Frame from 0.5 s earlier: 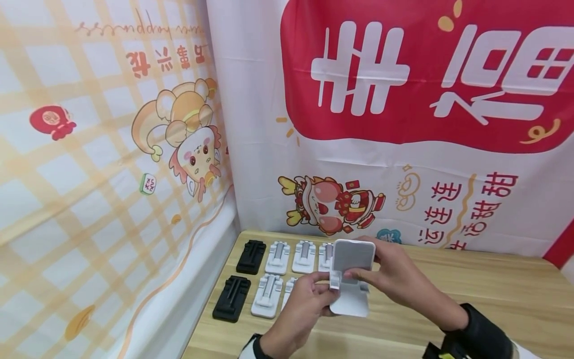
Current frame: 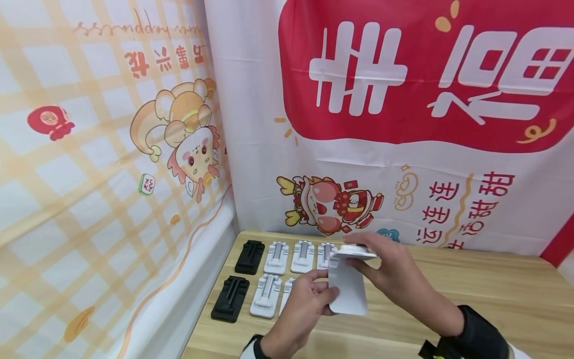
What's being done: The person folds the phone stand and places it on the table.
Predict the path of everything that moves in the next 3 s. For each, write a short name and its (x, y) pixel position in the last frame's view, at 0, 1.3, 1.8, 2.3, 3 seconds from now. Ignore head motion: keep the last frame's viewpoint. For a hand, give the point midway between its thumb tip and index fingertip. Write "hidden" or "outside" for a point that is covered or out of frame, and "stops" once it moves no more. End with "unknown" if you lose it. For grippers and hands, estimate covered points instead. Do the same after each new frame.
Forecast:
white folding phone stand: (349, 279) (329, 274) (339, 280) (337, 284) (336, 294)
left hand: (331, 280) (312, 270) (322, 274) (316, 268) (321, 284)
right hand: (342, 255) (327, 283) (341, 263) (340, 267) (340, 282)

